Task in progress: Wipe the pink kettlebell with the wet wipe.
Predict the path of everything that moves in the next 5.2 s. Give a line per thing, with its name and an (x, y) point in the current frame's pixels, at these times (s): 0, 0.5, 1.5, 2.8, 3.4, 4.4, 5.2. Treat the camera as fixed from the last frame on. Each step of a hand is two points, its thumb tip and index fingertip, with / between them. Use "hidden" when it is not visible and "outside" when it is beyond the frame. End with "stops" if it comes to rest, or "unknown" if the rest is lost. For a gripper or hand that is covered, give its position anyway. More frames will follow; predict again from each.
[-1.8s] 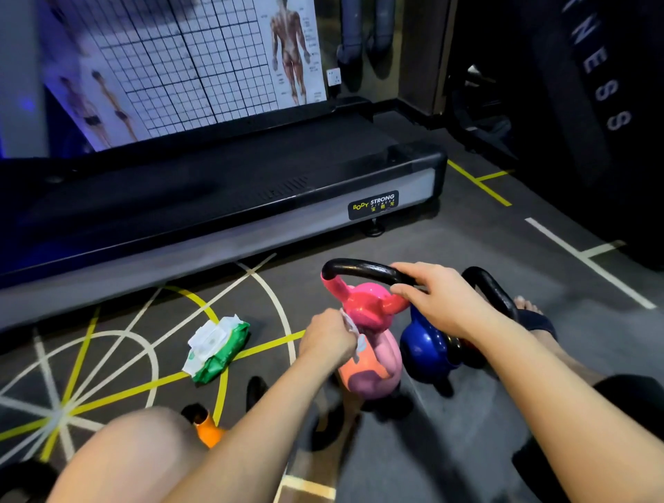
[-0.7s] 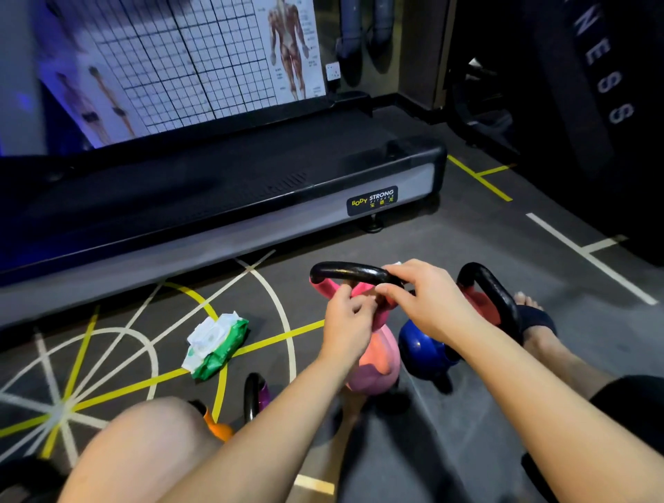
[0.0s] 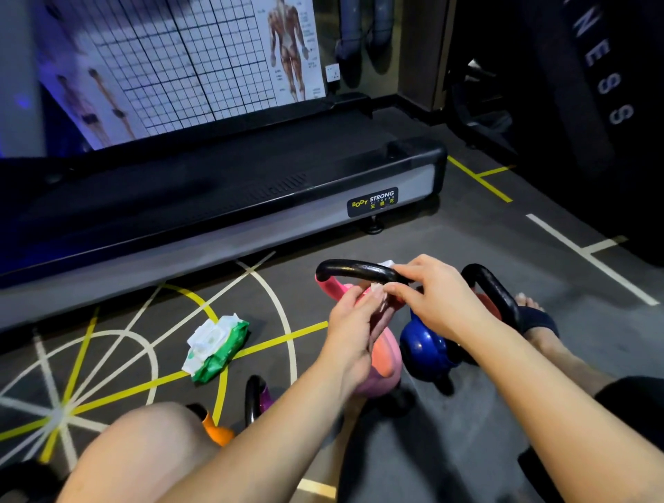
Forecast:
crumpled white wet wipe: (385, 267) (371, 289) (373, 287) (334, 276) (343, 282) stops
left hand: (384, 291)/(390, 283) (373, 286)/(373, 278) (369, 285)/(344, 278) (335, 274)/(320, 268) (342, 274)/(329, 273) (338, 289)/(343, 288) (344, 296)/(352, 295)
right hand: (386, 285)/(383, 275) (395, 283)/(388, 274) (398, 283)/(397, 277) (381, 301)/(372, 281) (377, 304)/(373, 289) stops

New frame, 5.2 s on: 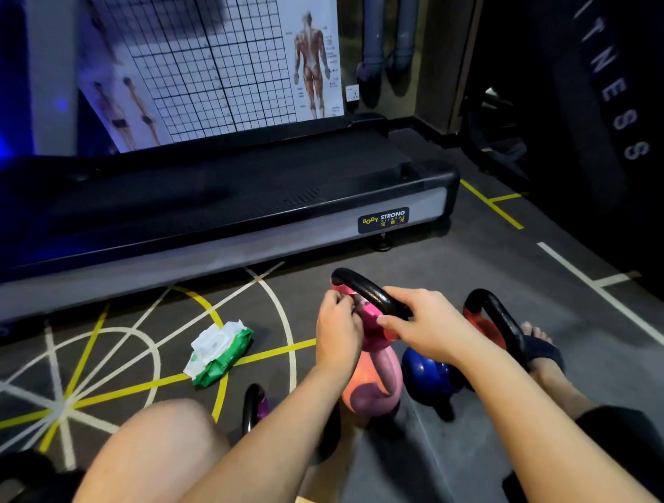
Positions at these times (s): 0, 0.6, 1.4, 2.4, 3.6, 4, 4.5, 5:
small hot-pink kettlebell with black handle: (371, 310) (371, 310) (357, 318) (366, 309) (364, 308) (365, 309) stops
crumpled white wet wipe: (353, 301) (348, 289) (300, 285) (336, 297) (349, 258) (348, 260) (350, 260) (354, 257)
left hand: (349, 312)/(356, 311) (337, 288)/(338, 289) (282, 282)/(299, 273) (336, 298)/(342, 295) (343, 269)/(357, 265) (346, 270)/(356, 264) (349, 271)/(360, 270) (349, 270)/(361, 266)
right hand: (383, 320)/(375, 309) (384, 318)/(379, 309) (378, 335)/(378, 310) (366, 300)/(389, 315) (358, 293)/(369, 316) (356, 293)/(370, 315) (362, 291)/(374, 316) (365, 290)/(374, 316)

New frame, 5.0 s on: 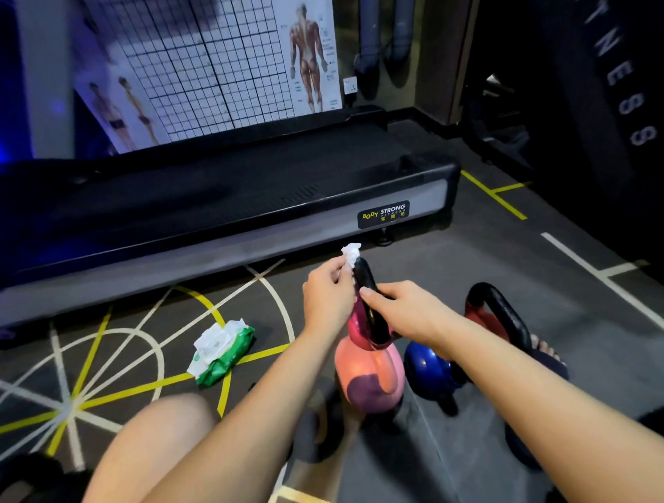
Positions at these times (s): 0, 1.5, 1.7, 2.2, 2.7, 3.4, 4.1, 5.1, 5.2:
small hot-pink kettlebell with black handle: (368, 309) (378, 302) (384, 298) (380, 301) (372, 308) (370, 311) (375, 310) (368, 308) (368, 309)
crumpled white wet wipe: (351, 254) (380, 319) (387, 309) (377, 316) (356, 297) (370, 275) (414, 267) (378, 280) (379, 280)
left hand: (346, 268)/(359, 263) (375, 337)/(384, 338) (385, 324)/(395, 316) (367, 323)/(375, 324) (354, 296)/(355, 302) (373, 278)/(385, 279) (370, 275)/(378, 281) (357, 273)/(375, 277) (357, 272)/(376, 276)
right hand: (362, 287)/(373, 314) (387, 278)/(386, 302) (395, 277)/(393, 302) (382, 279)/(384, 303) (376, 278)/(381, 304) (362, 292)/(363, 271) (413, 270)/(423, 284) (373, 287)/(372, 281) (376, 284)/(373, 280)

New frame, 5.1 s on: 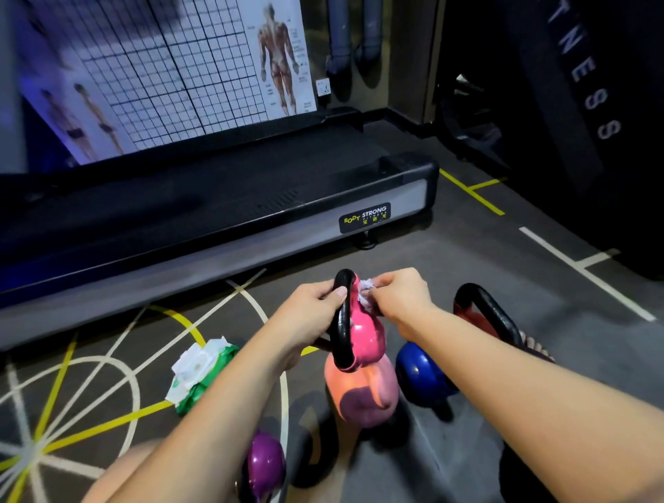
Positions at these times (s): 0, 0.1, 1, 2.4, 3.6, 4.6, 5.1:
small hot-pink kettlebell with black handle: (358, 326) (358, 327) (356, 328) (355, 334) (358, 327) (335, 346) (291, 448)
crumpled white wet wipe: (366, 291) (367, 291) (362, 277) (351, 269) (359, 353) (338, 373) hidden
left hand: (344, 288)/(363, 291) (344, 287)/(364, 289) (348, 283)/(366, 282) (338, 283)/(356, 278) (348, 282)/(345, 308) (333, 310)/(330, 328) (292, 380)/(283, 393)
right hand: (361, 299)/(360, 293) (364, 296)/(360, 292) (366, 280)/(356, 274) (353, 270)/(345, 279) (367, 358)/(359, 372) (338, 379)/(343, 378) (358, 422)/(358, 412)

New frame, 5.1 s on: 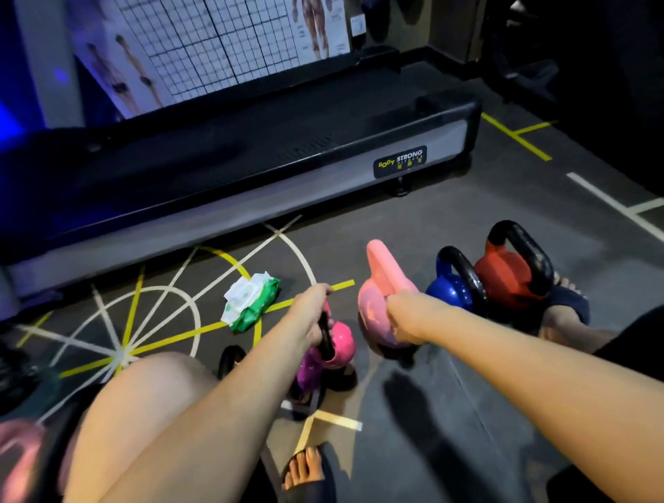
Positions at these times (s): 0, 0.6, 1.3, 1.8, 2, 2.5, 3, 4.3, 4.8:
small hot-pink kettlebell with black handle: (334, 340) (350, 342) (340, 333) stops
large light-pink kettlebell: (386, 298) (386, 298) (423, 290) (442, 335) (438, 378) (452, 430) (452, 397) (418, 432) (432, 419)
crumpled white wet wipe: hidden hidden hidden hidden hidden (497, 405) (480, 385) (466, 348) (471, 347)
left hand: (333, 292)/(326, 300) (340, 321)/(345, 318) (416, 252)/(397, 267) (414, 315)/(415, 311) (409, 346)/(416, 339) (425, 381)/(431, 371) (431, 370)/(426, 359) (410, 374)/(392, 356) (410, 373)/(397, 351)
right hand: (392, 326)/(391, 320) (417, 311)/(416, 302) (480, 306)/(483, 299) (480, 312)/(485, 301) (489, 335)/(502, 339) (501, 408)/(504, 411) (471, 387)/(465, 375) (483, 383)/(461, 341) (487, 379)/(471, 345)

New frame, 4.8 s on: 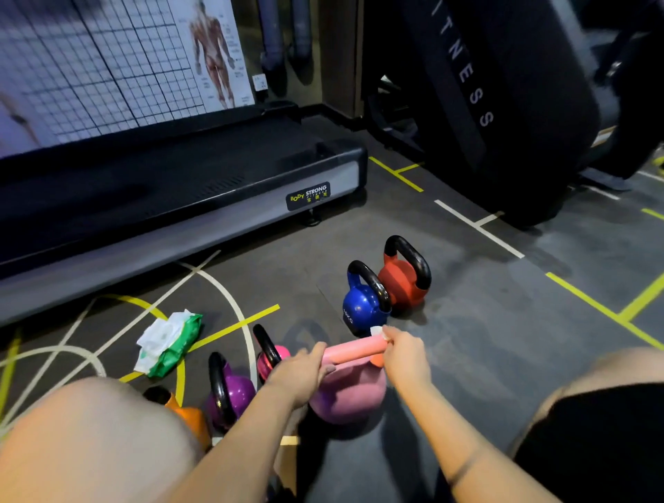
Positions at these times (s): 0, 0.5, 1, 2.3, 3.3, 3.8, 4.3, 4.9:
large light-pink kettlebell: (349, 381) (348, 383) (346, 383) (347, 385) (361, 377) (364, 373) (373, 374) (371, 376)
crumpled white wet wipe: (378, 333) (372, 333) (354, 337) (304, 358) (316, 335) (311, 355) (323, 378) hidden
left hand: (333, 366)/(322, 352) (332, 366)/(316, 332) (325, 378)/(306, 345) (305, 355)/(303, 359) (317, 341)/(312, 324) (312, 355)/(316, 355) (329, 382)/(339, 376) (334, 382)/(334, 382)
right hand: (392, 355)/(377, 332) (384, 354)/(367, 328) (368, 362)/(349, 334) (349, 371)/(350, 350) (391, 392)/(398, 367) (393, 364)/(384, 351) (400, 355)/(384, 339) (399, 361)/(386, 332)

